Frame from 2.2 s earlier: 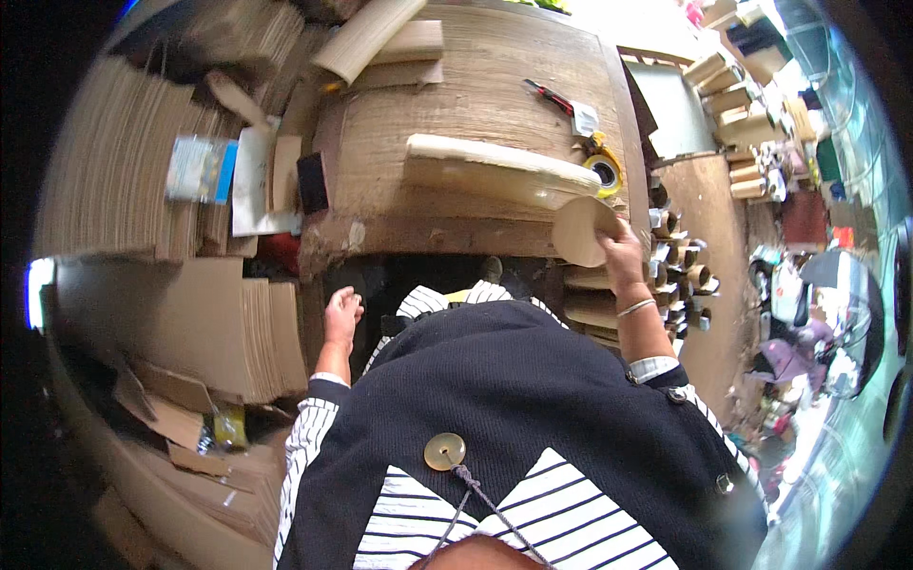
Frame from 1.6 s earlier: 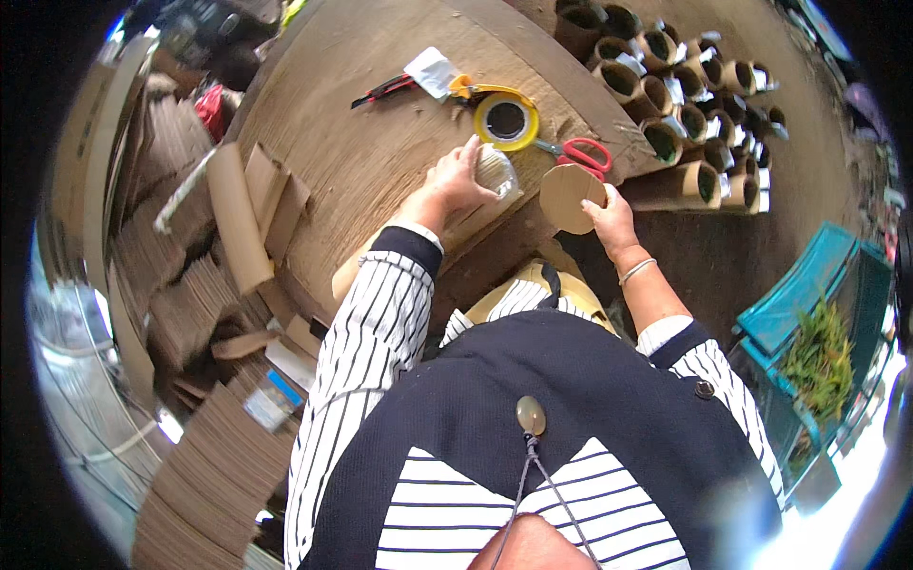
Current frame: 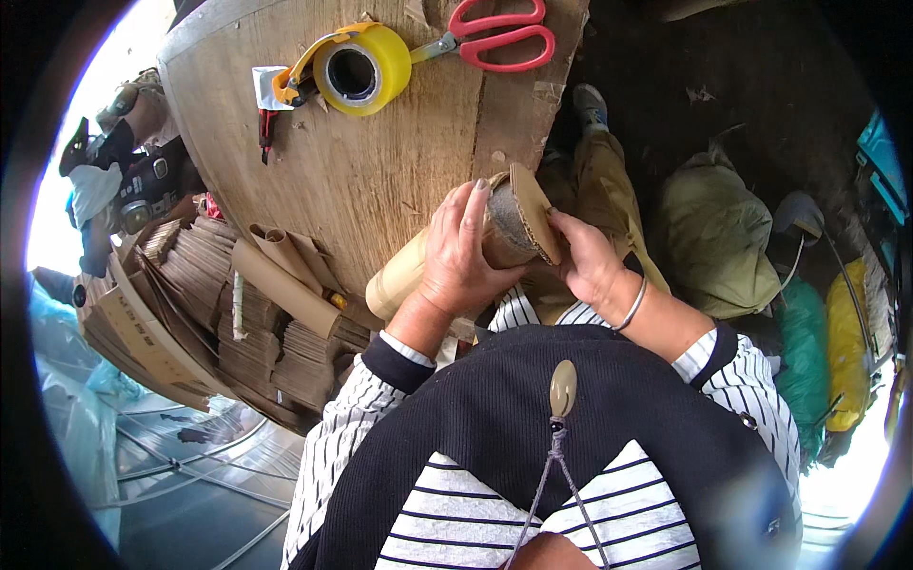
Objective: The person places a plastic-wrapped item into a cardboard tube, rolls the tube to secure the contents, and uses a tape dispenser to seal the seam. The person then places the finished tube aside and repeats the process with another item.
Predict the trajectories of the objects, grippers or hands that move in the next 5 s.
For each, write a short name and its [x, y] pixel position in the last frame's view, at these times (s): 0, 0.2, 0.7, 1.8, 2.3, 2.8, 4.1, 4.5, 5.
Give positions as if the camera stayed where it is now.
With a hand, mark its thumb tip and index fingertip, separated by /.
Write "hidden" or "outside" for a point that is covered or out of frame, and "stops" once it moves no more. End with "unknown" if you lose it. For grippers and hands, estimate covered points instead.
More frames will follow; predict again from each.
round cardboard cap: [534, 212] [547, 203] [539, 201] [539, 210] [546, 219] [550, 236] [579, 234] [570, 228] [571, 212]
taped cardboard tube: [442, 254] [452, 246] [467, 238] [453, 235] [444, 250] [435, 259] [452, 266] [472, 253] [488, 205]
yellow tape dispenser: [349, 68] [349, 68] [349, 68] [349, 68] [349, 68] [349, 68] [628, 129] [635, 206] [637, 230]
left hand: [519, 264]/[484, 183] [529, 267]/[521, 180] [552, 264]/[539, 228] [559, 269]/[496, 181] [568, 258]/[542, 205] [550, 274]/[552, 221] [571, 274]/[572, 221] [565, 287]/[564, 233] [571, 191]/[564, 205]
right hand: [554, 207]/[532, 215] [565, 201]/[543, 209] [552, 189]/[545, 167] [547, 177]/[515, 184] [551, 175]/[511, 182] [559, 190]/[520, 193] [646, 134]/[643, 59] [651, 235]/[669, 179] [648, 253]/[663, 192]

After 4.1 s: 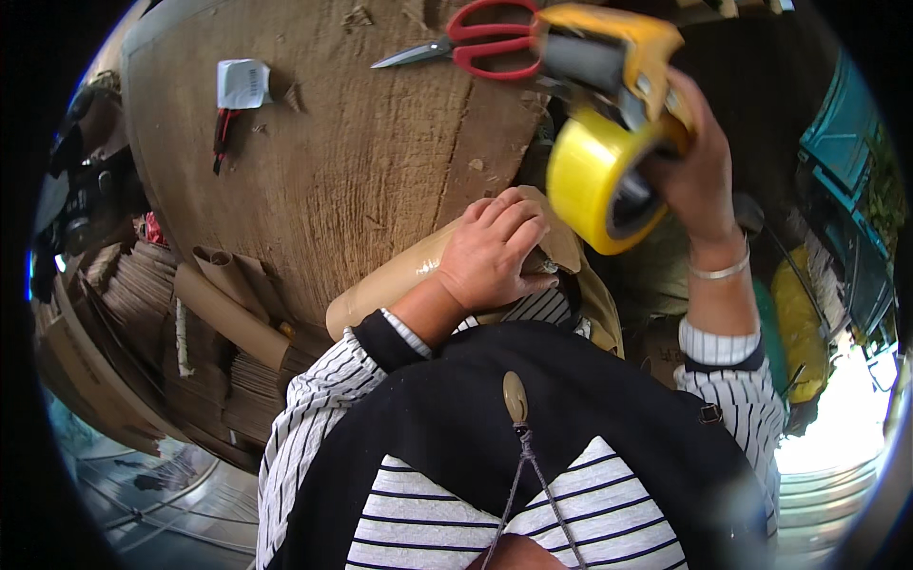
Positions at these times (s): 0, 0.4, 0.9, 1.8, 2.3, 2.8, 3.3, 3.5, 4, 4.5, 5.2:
round cardboard cap: [556, 237] [535, 240] [541, 237] stops
taped cardboard tube: [432, 274] [455, 257] [479, 204] [488, 211] [488, 211] [488, 211] [488, 211] [488, 211] [488, 211] [488, 211] [439, 230]
yellow tape dispenser: [611, 135] [598, 210] [599, 232] [602, 226] [611, 219] [614, 218] [602, 214] [591, 211] [583, 225] stops
left hand: [544, 278]/[546, 225] [539, 291]/[537, 238] [549, 195]/[537, 210] [559, 166]/[566, 172] [572, 193]/[568, 181] [586, 189]/[569, 174] [557, 163]/[545, 169] [533, 160]/[522, 173] [444, 187]/[438, 205] [435, 227]/[426, 240] [472, 292]/[456, 222]
right hand: [628, 140]/[633, 75] [616, 236]/[630, 185] [615, 253]/[624, 197] [608, 247]/[632, 186] [614, 226]/[621, 191] [611, 244]/[635, 199] [610, 234]/[630, 183] [610, 230]/[619, 175] [615, 240]/[601, 182] [614, 230]/[589, 175] [608, 219]/[578, 170]

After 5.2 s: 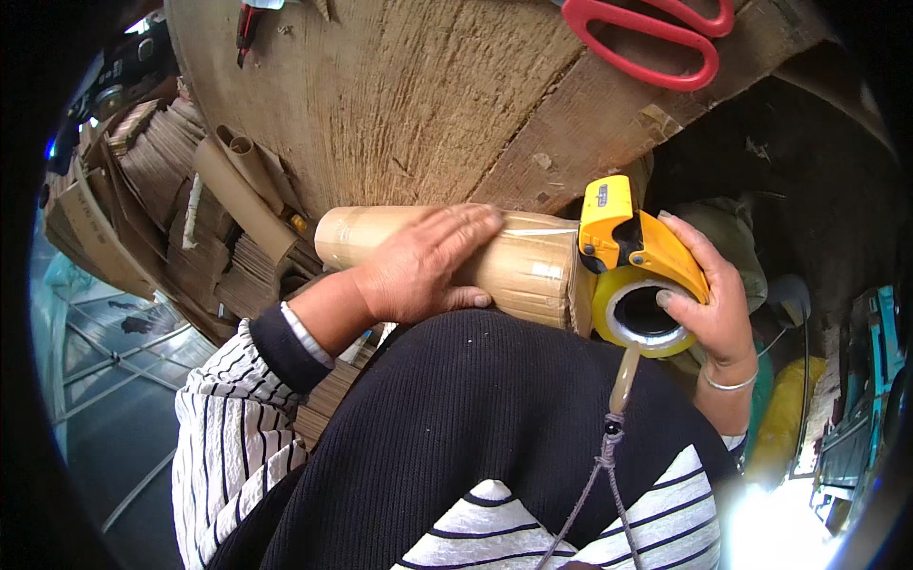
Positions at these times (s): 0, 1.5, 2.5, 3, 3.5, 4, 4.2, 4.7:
round cardboard cap: [582, 289] [575, 280] [555, 257] [561, 265] [566, 257] [555, 270] [555, 272] [545, 261]
taped cardboard tube: [449, 259] [468, 355] [473, 315] [473, 312] [486, 323] [505, 333] [508, 337] [499, 336]
yellow tape dispenser: [638, 274] [628, 258] [636, 310] [608, 320] [602, 315] [591, 319] stops
left hand: [479, 302]/[492, 214] [553, 288]/[574, 268] [552, 297]/[545, 278] [557, 300]/[552, 284] [561, 320]/[567, 284] [538, 296]/[534, 265] [538, 299]/[532, 260] [535, 304]/[518, 255]
right hand: [666, 300]/[665, 220] [643, 268]/[641, 199] [652, 328]/[660, 260] [625, 338]/[628, 277] [615, 331]/[617, 274] [604, 335]/[609, 279] stops

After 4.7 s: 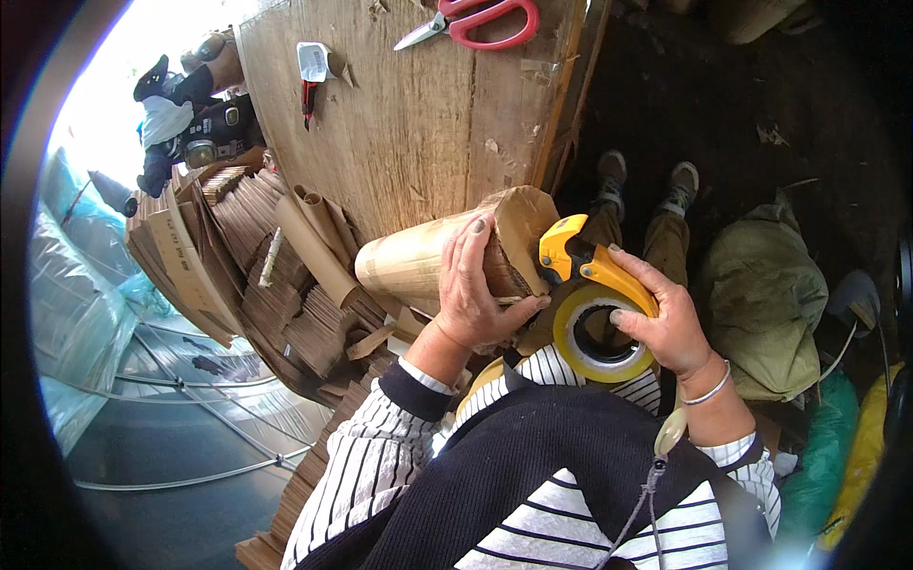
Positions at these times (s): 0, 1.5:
round cardboard cap: [526, 237] [558, 253]
yellow tape dispenser: [599, 305] [653, 312]
left hand: [540, 299]/[491, 224] [551, 312]/[546, 282]
right hand: [619, 321]/[612, 254] [677, 328]/[668, 258]

